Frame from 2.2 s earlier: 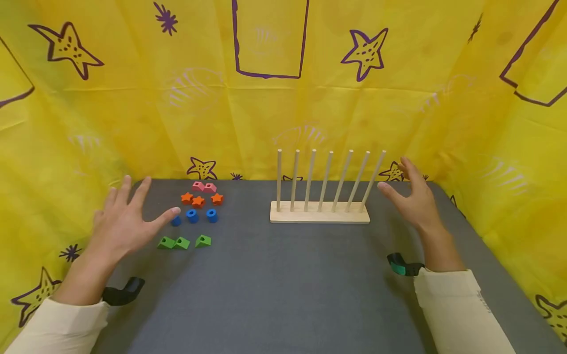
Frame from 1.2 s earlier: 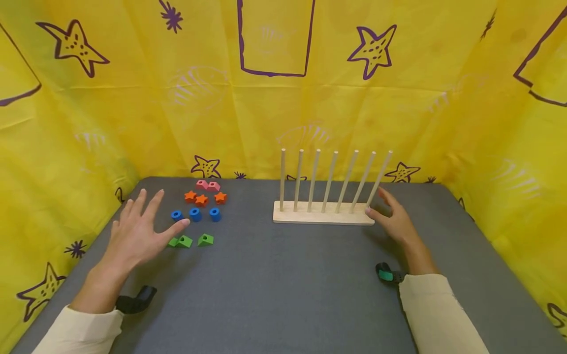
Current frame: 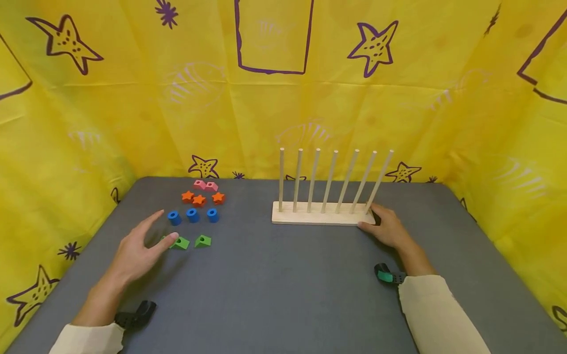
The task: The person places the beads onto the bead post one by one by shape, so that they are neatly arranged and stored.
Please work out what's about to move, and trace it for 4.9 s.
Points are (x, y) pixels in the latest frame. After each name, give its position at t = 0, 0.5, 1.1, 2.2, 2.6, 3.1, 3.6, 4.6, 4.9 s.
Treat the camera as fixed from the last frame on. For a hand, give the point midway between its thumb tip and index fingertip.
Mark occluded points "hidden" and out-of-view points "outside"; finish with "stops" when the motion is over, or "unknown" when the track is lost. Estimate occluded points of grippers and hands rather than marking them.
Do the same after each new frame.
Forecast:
green triangular bead: (167, 243) (167, 243) (165, 241) (213, 185) (260, 163) (314, 144) (368, 137) (402, 143) (392, 148)
left hand: (162, 222) (158, 235) (160, 241) (207, 187) (255, 163) (311, 143) (369, 134) (408, 141) (401, 145)

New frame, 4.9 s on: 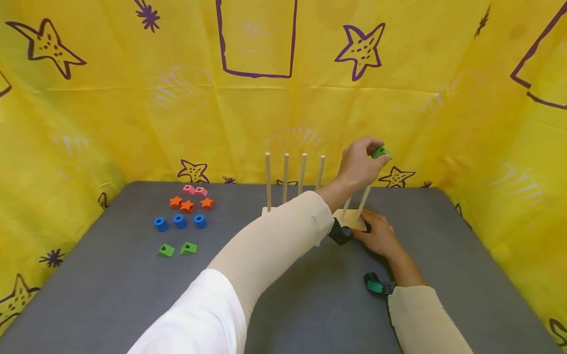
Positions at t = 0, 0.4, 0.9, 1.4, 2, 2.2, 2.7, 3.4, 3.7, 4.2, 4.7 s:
green triangular bead: (380, 152) (379, 154) (372, 168) (366, 185) (363, 199) (362, 202) (359, 211) (357, 216) stops
left hand: (389, 149) (386, 151) (375, 161) (372, 183) (366, 197) (364, 201) (358, 211) (355, 214) (349, 214) (343, 208) (310, 209)

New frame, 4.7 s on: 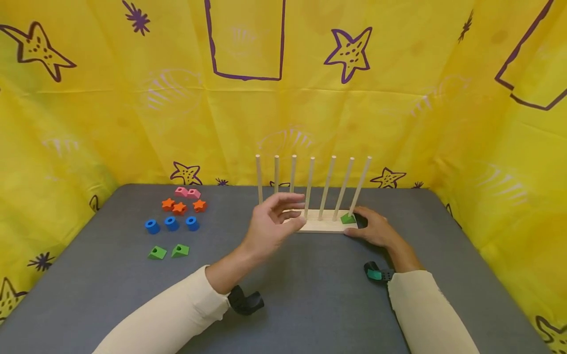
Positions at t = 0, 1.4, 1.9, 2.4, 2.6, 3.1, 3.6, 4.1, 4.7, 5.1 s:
green triangular bead: (158, 253) (158, 253) (158, 253) (159, 248) (156, 238) (180, 213) (227, 186) (280, 171) (328, 149) (349, 147)
left hand: (299, 210) (151, 223) (150, 242) (155, 247) (153, 239) (174, 215) (221, 187) (277, 171) (330, 147) (353, 144)

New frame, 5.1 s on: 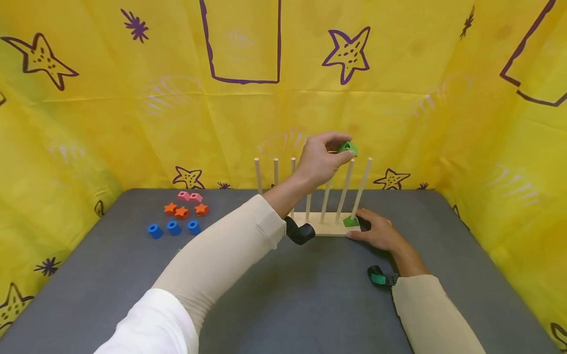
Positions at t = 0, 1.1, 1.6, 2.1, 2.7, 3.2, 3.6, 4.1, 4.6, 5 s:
green triangular bead: (348, 148) (371, 155) (365, 162) (362, 171) (357, 190) (354, 207) (352, 214) stops
left hand: (352, 145) (379, 151) (373, 156) (367, 164) (363, 188) (356, 205) (352, 214) (339, 219) (306, 217) (235, 227)

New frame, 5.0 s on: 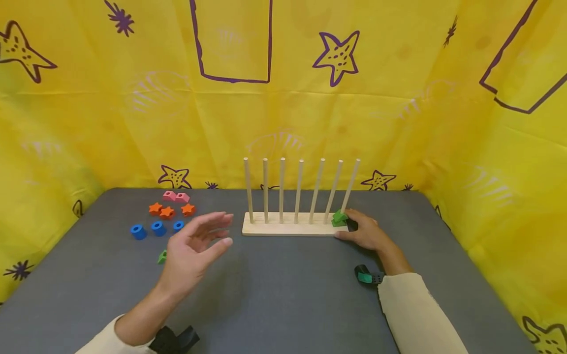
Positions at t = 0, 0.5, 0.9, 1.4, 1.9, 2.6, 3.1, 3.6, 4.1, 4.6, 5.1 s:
green triangular bead: (162, 257) (162, 257) (162, 257) (169, 254) (195, 238) (251, 198) (307, 158) (347, 148) (361, 154) (357, 158) (353, 168)
left hand: (223, 230) (162, 240) (162, 251) (164, 253) (188, 239) (245, 199) (302, 156) (345, 144) (362, 149) (362, 153) (356, 159)

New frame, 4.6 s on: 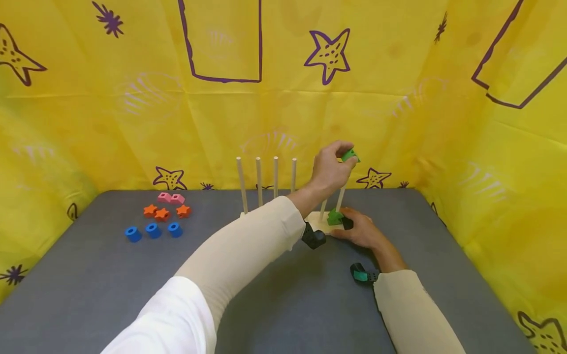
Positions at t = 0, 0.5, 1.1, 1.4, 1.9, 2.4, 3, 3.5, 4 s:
green triangular bead: (350, 156) (346, 167) (340, 193) (337, 203) (337, 209) stops
left hand: (355, 151) (348, 157) (343, 190) (340, 201) (336, 208) (330, 209) (311, 215) (277, 218) (229, 221)

